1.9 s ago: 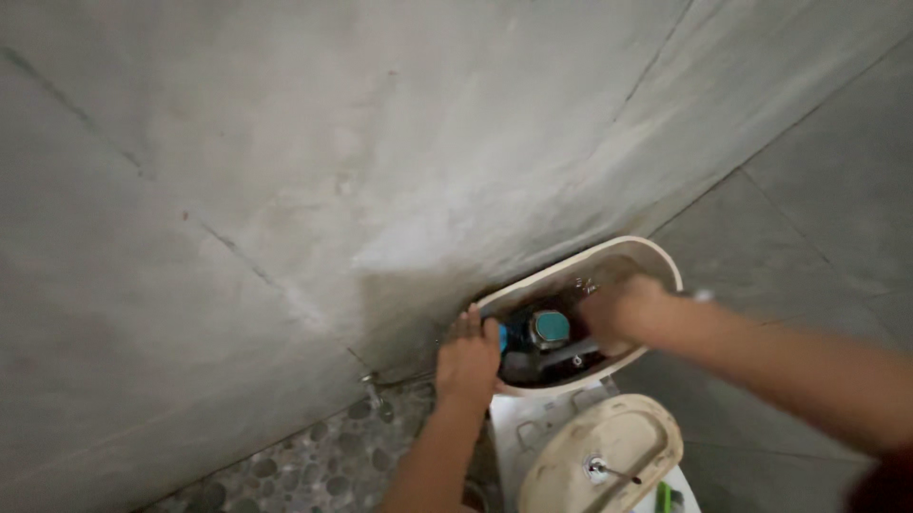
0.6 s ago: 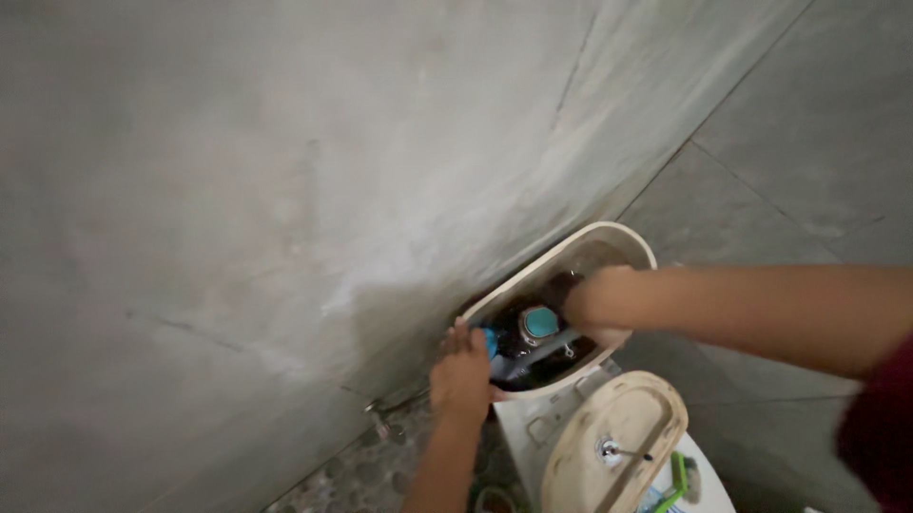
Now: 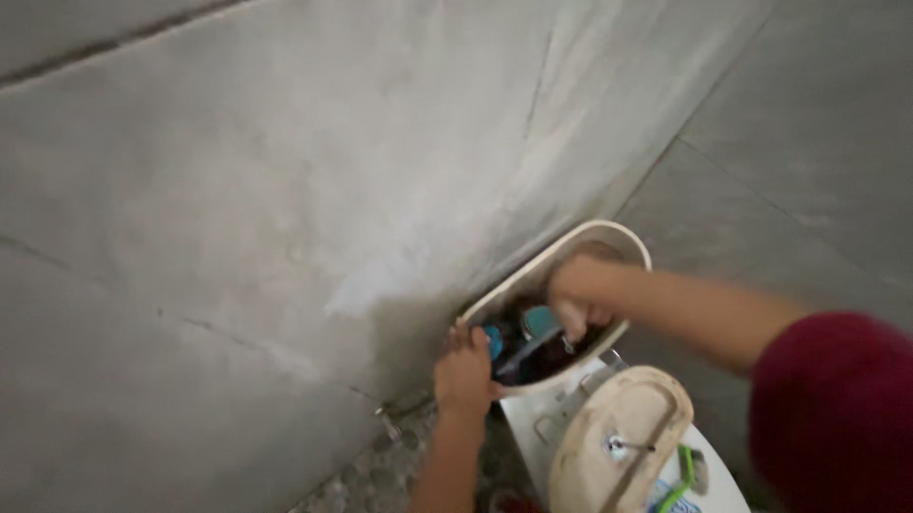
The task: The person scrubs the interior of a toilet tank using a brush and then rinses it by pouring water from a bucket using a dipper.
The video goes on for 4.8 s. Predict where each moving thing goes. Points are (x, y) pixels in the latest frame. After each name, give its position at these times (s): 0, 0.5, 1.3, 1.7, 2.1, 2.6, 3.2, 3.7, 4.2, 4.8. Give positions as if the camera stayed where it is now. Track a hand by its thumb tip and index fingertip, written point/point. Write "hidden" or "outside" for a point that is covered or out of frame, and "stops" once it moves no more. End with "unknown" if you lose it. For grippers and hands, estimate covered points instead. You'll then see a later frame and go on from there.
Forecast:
long grey toilet brush: (565, 325) (546, 321) (582, 323) (600, 264) (645, 272) (604, 293) (652, 295) (734, 315) (791, 357) (760, 381)
left hand: (500, 392)/(475, 337) (498, 390)/(472, 336) (504, 398)/(473, 339) (502, 387)/(476, 329) (497, 396)/(472, 339) (499, 396)/(476, 339) (491, 389)/(473, 336) (513, 354)/(518, 321) (528, 347)/(528, 332) (530, 341)/(533, 328)
right hand: (577, 335)/(584, 328) (550, 347)/(542, 335) (600, 332)/(594, 329) (629, 257)/(623, 253) (659, 257)/(667, 251) (614, 303)/(610, 296) (629, 291)/(626, 269) (803, 343)/(792, 337) (845, 399)/(791, 346) (792, 438)/(778, 381)

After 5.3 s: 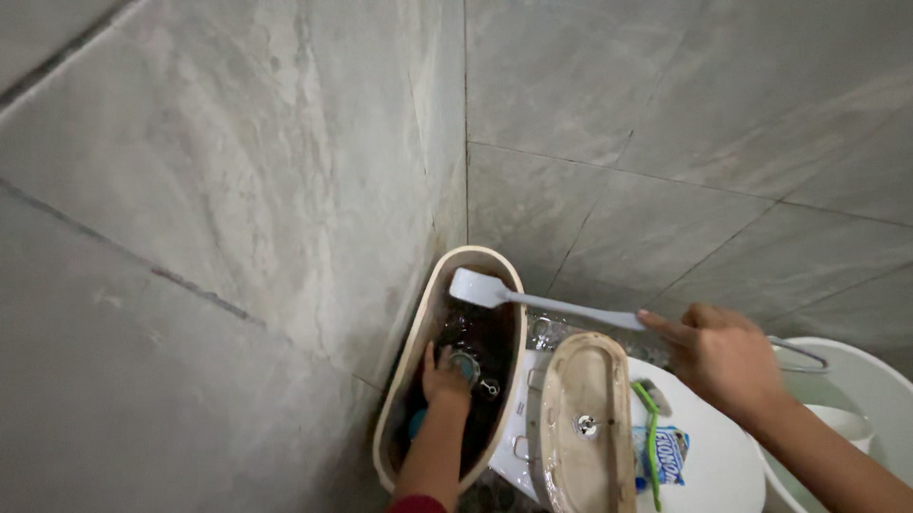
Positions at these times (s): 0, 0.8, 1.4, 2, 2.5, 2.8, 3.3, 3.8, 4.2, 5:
long grey toilet brush: (631, 321) (631, 341) (619, 331) (616, 335) (616, 338) (618, 346) (626, 330) (531, 320) (506, 345) (510, 346)
left hand: (463, 388)/(471, 375) (465, 394)/(467, 368) (427, 435)/(434, 373) (425, 430)/(424, 382) (423, 429)/(423, 382) (418, 431)/(424, 382) (420, 429)/(425, 382) (419, 433)/(421, 386) stops
right hand: (674, 351)/(642, 314) (670, 361)/(642, 340) (662, 355)/(638, 331) (652, 352)/(636, 337) (646, 358)/(636, 342) (669, 382)/(638, 342) (723, 364)/(647, 323) (557, 339)/(554, 333) (520, 357)/(519, 356) (523, 349)/(523, 340)

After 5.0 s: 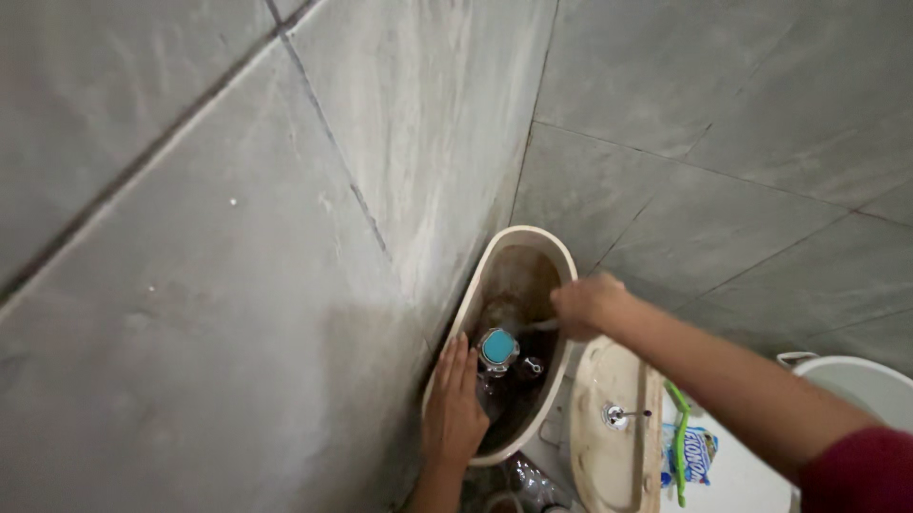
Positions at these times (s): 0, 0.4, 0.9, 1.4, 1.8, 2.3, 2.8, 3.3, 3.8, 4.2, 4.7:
long grey toilet brush: (562, 321) (568, 320) (547, 295) (558, 294) (573, 299) (642, 282) (722, 324) (770, 385) (876, 491) (731, 453) (618, 379)
left hand: (465, 391)/(469, 348) (464, 392)/(469, 347) (467, 393)/(469, 348) (466, 389)/(469, 346) (467, 395)/(468, 349) (452, 456)/(443, 416) (546, 506)/(528, 469) outside/(689, 497) outside (730, 502)/(696, 461) (622, 377)/(623, 355)
right hand: (577, 325)/(575, 316) (579, 324)/(585, 324) (563, 315)/(561, 308) (569, 303)/(570, 293) (587, 307)/(588, 303) (679, 301)/(650, 285) (804, 368)/(779, 327) (857, 472)/(823, 475) outside (795, 465)/(772, 486) (694, 400)/(679, 408)

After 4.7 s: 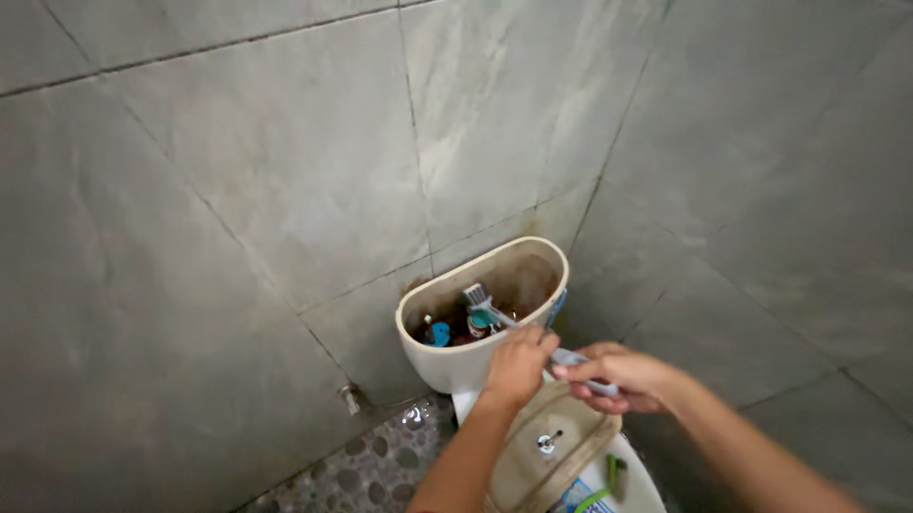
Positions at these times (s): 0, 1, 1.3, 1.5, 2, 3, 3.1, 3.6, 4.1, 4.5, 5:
long grey toilet brush: (531, 339) (528, 290) (523, 273) (519, 275) (516, 286) (486, 304) (483, 302) (474, 317) (475, 282) (551, 259) (591, 304)
left hand: (540, 356)/(550, 340) (549, 310)/(557, 272) (545, 279)/(547, 256) (539, 290)/(540, 264) (534, 296)/(534, 274) (501, 300)/(496, 275) (494, 301)/(498, 285) (491, 320)/(492, 314) (487, 287)/(482, 263) (550, 269)/(553, 249) (576, 321)/(604, 280)
right hand: (561, 359)/(555, 375) (580, 286)/(602, 267) (572, 268)/(595, 251) (557, 272)/(587, 249) (557, 279)/(588, 260) (509, 281)/(516, 276) (498, 291)/(505, 283) (486, 297)/(496, 297) (493, 246)/(503, 234) (577, 252)/(628, 245) (621, 318)/(629, 306)

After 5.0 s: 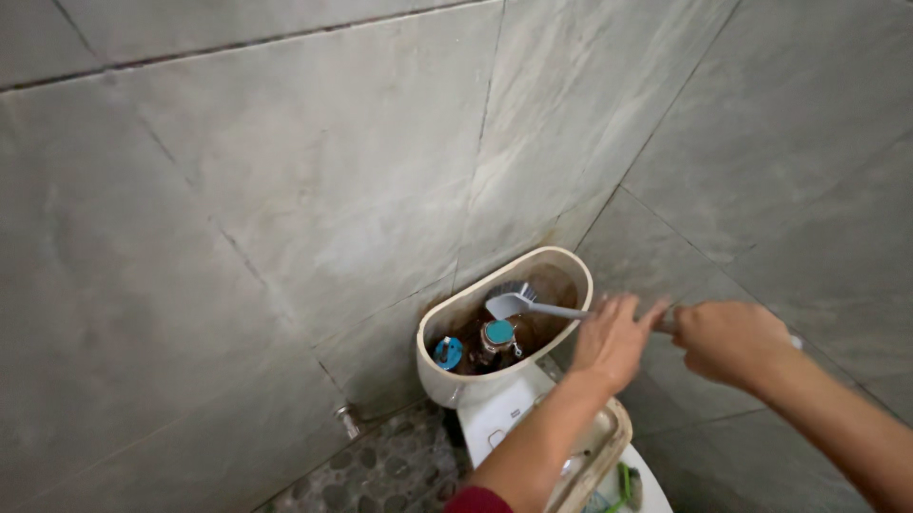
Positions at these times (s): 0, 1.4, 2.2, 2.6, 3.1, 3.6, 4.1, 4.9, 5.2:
long grey toilet brush: (635, 321) outside outside outside outside stops
white plastic water dipper: hidden outside outside outside outside outside outside outside (791, 487)
left hand: (628, 344)/(662, 302) outside outside outside outside outside outside outside (601, 423)/(583, 404)
right hand: (687, 346)/(690, 331) outside outside outside outside outside outside outside outside

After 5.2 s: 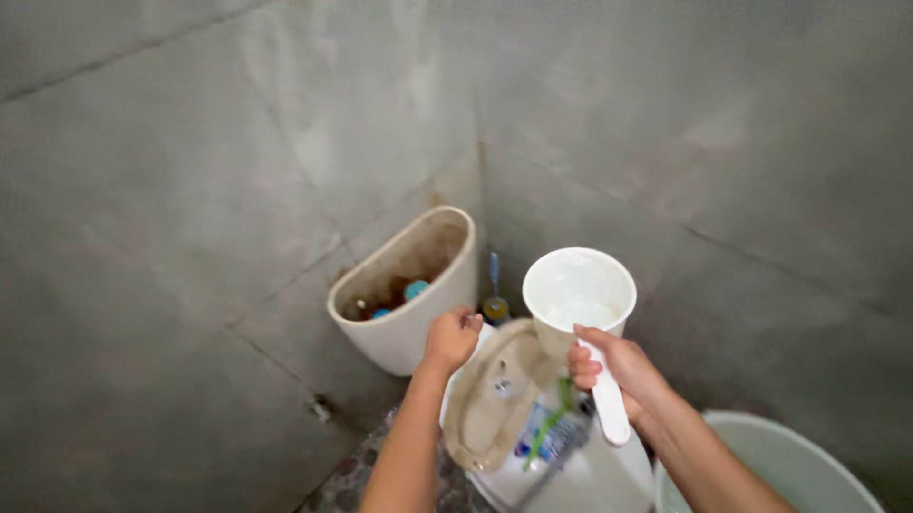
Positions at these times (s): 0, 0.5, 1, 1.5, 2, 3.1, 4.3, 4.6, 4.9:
white plastic water dipper: (579, 299) (406, 219) (401, 219) (484, 205) (470, 145) (770, 391) outside outside (800, 442)
left hand: (479, 317)/(471, 311) (381, 265)/(376, 265) (387, 307)/(385, 307) (475, 261)/(475, 256) (456, 195)/(457, 192) (650, 349)/(643, 338) outside/(704, 499) (732, 493)/(722, 457) (703, 403)/(686, 360)
right hand: (579, 330)/(582, 339) (416, 266)/(415, 268) (406, 262)/(419, 265) (484, 249)/(501, 248) (464, 201)/(483, 187) (742, 430)/(747, 441) outside outside (771, 479)/(759, 496)

